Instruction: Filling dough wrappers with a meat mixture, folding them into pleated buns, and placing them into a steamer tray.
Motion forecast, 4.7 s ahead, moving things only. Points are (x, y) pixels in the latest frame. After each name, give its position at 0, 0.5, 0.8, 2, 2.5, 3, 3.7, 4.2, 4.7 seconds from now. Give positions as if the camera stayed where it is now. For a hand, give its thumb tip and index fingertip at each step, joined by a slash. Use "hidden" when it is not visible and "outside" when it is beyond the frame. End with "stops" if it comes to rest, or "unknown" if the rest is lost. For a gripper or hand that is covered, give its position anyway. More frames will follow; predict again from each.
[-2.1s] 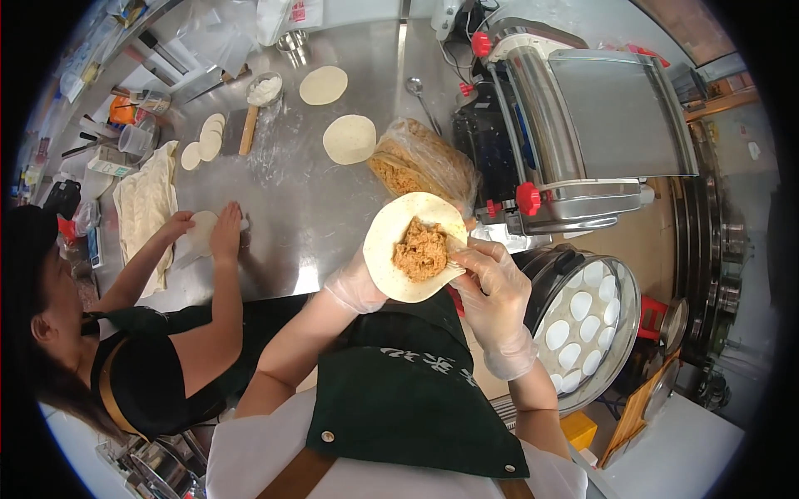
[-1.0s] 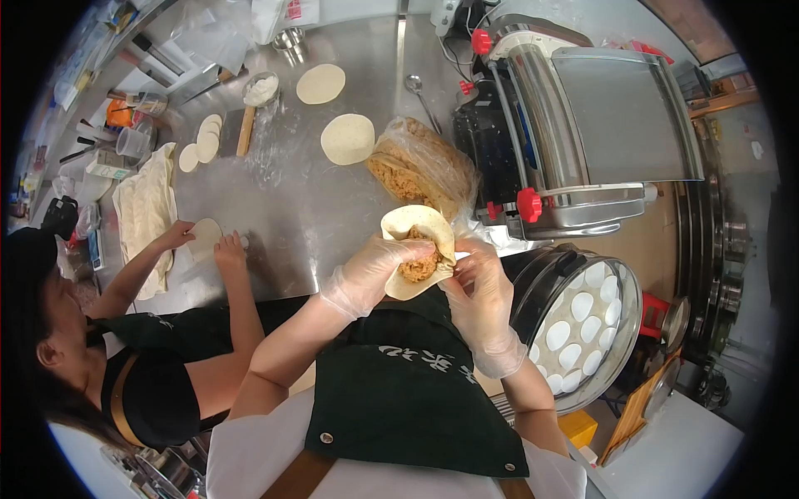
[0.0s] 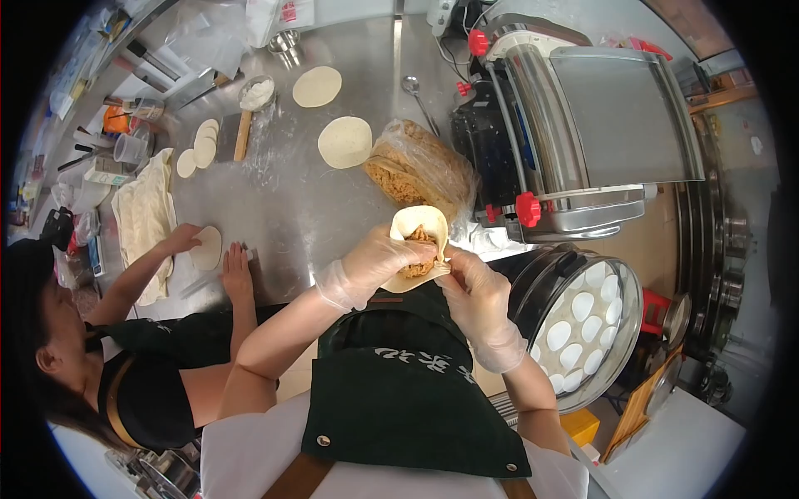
filled dough bun: (418, 249) (419, 248) (418, 249) (427, 259) (407, 254) (414, 257) (421, 265) (427, 269) (422, 259)
left hand: (434, 254)/(438, 238) (437, 262)/(441, 243) (433, 254)/(438, 241) (430, 262)/(444, 238) (409, 244)/(432, 230) (426, 255)/(437, 236) (434, 264)/(447, 245) (433, 263)/(450, 240) (428, 255)/(444, 231)
right hand: (438, 272)/(445, 249) (435, 275)/(446, 244) (433, 274)/(441, 261) (433, 276)/(444, 254) (434, 274)/(443, 267) (428, 277)/(438, 266) (433, 284)/(443, 270) (437, 282)/(446, 270) (435, 272)/(444, 256)

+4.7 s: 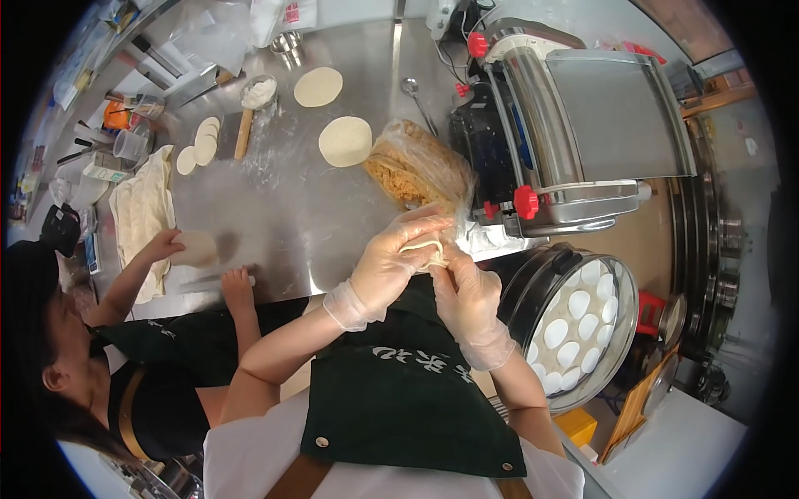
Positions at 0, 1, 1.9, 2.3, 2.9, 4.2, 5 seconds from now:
filled dough bun: (424, 251) (435, 243) (439, 239) (446, 236) (440, 246) (482, 255) (487, 291)
left hand: (430, 246)/(446, 223) (438, 250)/(457, 219) (437, 246)/(455, 213) (438, 235)/(447, 184) (416, 198)/(458, 217) (441, 224)/(494, 223) (459, 266)/(500, 256)
right hand: (436, 265)/(446, 248) (444, 259)/(451, 246) (439, 259)/(449, 247) (448, 259)/(460, 245) (449, 267)/(459, 255) (473, 281)/(504, 253) (488, 317)/(502, 302)

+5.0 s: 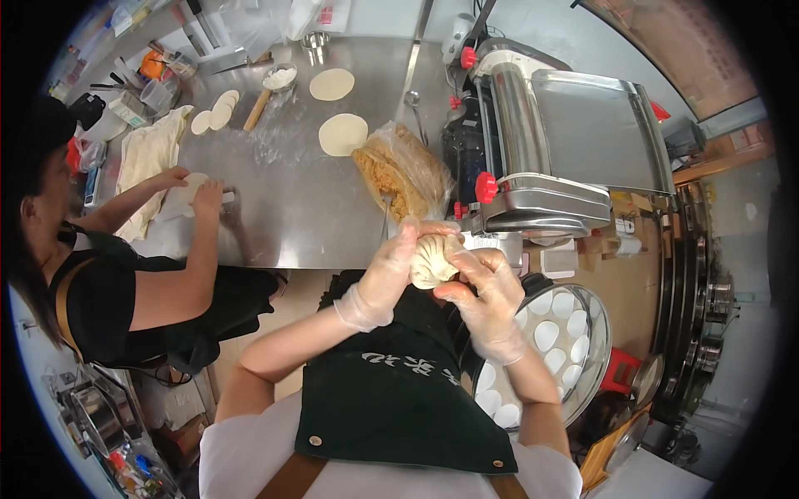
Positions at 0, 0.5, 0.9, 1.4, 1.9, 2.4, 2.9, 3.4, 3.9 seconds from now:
filled dough bun: (432, 261) (363, 317) (329, 288) (322, 273) (333, 236) (331, 227) (338, 237) (335, 231) (333, 230)
left hand: (404, 223)/(453, 235) (373, 251)/(407, 312) (297, 269)/(345, 264) (293, 252)/(330, 243) (306, 254)/(314, 228) (300, 233)/(318, 209) unknown
right hand: (431, 291)/(445, 271) (375, 336)/(373, 324) (331, 304)/(345, 293) (316, 298)/(330, 248) (343, 227)/(359, 217) (351, 213)/(359, 209) (352, 240)/(354, 219) (350, 212)/(355, 213) (351, 223)/(359, 212)

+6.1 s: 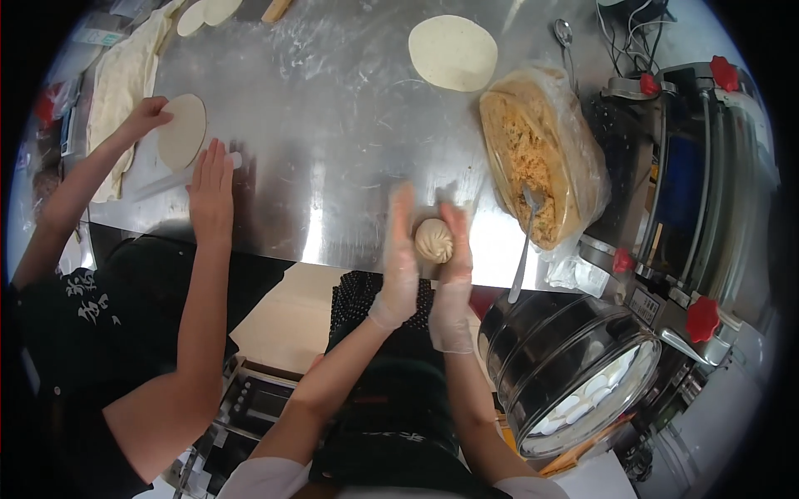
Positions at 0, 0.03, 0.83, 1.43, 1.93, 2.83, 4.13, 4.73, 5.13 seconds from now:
filled dough bun: (434, 240) (436, 240) (440, 241) (432, 242) (430, 251) (435, 245) (418, 219) (603, 397) (595, 356)
left hand: (413, 248)/(412, 197) (420, 247)/(417, 196) (420, 248)/(419, 196) (415, 255)/(413, 196) (412, 274)/(415, 201) (419, 261)/(419, 194) (301, 342)/(314, 282) (443, 356)/(446, 302) unknown
right hand: (477, 266)/(455, 204) (471, 263)/(453, 204) (482, 263)/(463, 205) (471, 253)/(457, 204) (483, 293)/(463, 208) (484, 259)/(462, 206) (425, 240)/(424, 224) (587, 399)/(618, 392) (591, 358)/(603, 354)

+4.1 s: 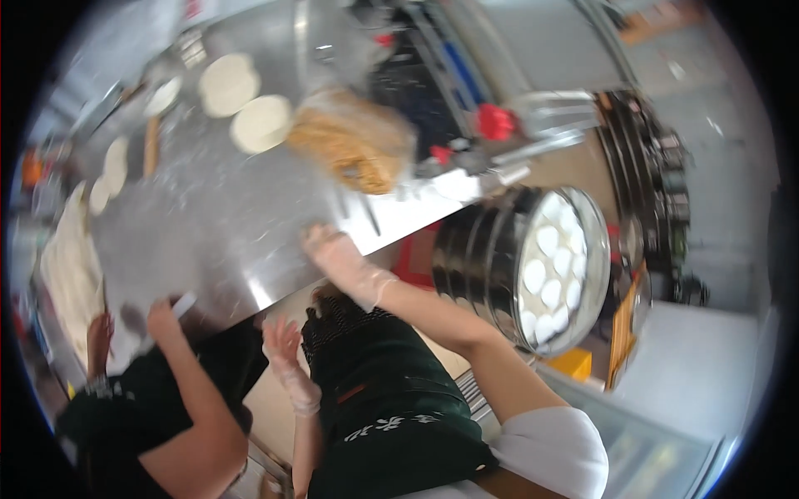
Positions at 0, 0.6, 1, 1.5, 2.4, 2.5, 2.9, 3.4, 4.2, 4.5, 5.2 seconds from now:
filled dough bun: (312, 240) (564, 264) (544, 247) (525, 218) (536, 216) (536, 216) (536, 216) hidden hidden hidden hidden
round dough wrapper: (262, 124) (262, 124) (262, 124) (262, 124) (262, 124) (262, 124) (262, 124) (262, 124) (262, 124) (265, 125) (232, 114)
left hand: (276, 355)/(270, 320) (365, 303)/(354, 273) unknown
right hand: (325, 250)/(318, 241) (552, 276)/(573, 251) (541, 251)/(551, 240) (522, 222)/(533, 207) (566, 246)/(572, 232) (561, 247)/(564, 232) (476, 257)/(474, 233) (390, 220)/(391, 206) (283, 102)/(291, 92) (286, 115)/(294, 109) (264, 133)/(263, 124)

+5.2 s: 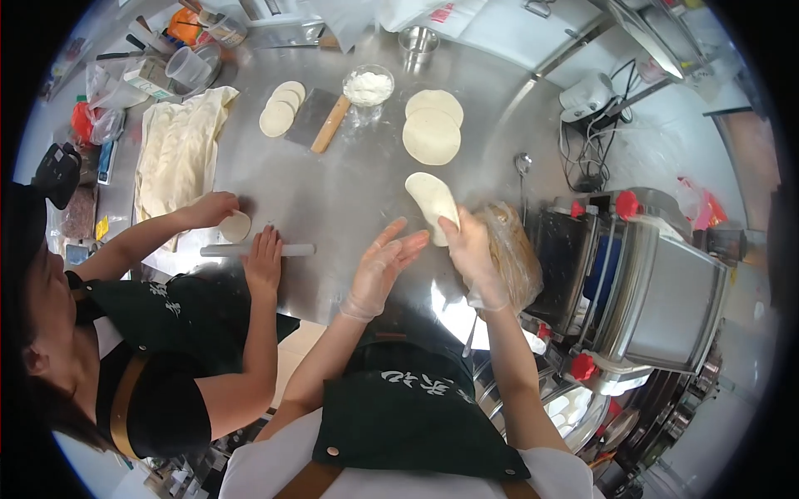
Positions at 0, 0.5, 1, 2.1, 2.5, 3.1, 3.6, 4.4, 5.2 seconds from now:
round dough wrapper: (433, 206) (442, 293) (456, 330) (489, 353) (438, 325) (411, 296) (426, 277) (437, 270) (446, 277)
metal filling spoon: (471, 337) (471, 337) (471, 337) (471, 337) (471, 337) (491, 305) (484, 284) (477, 259) (471, 274)
left hand: (397, 241)/(403, 222) (386, 263)/(410, 266) (443, 289)/(471, 281) (439, 309)/(435, 269) (414, 303)/(432, 287) (393, 266)/(420, 260) (418, 249)/(435, 248) (440, 240)/(455, 240) (467, 273)/(482, 263)
right hand: (441, 221)/(443, 206) (465, 297)/(453, 280) (479, 321)/(470, 302) (503, 345)/(484, 317) (495, 334)/(501, 315) (487, 325)/(493, 301) (486, 300)/(494, 270) (486, 283)/(485, 273) (463, 307)/(474, 279)

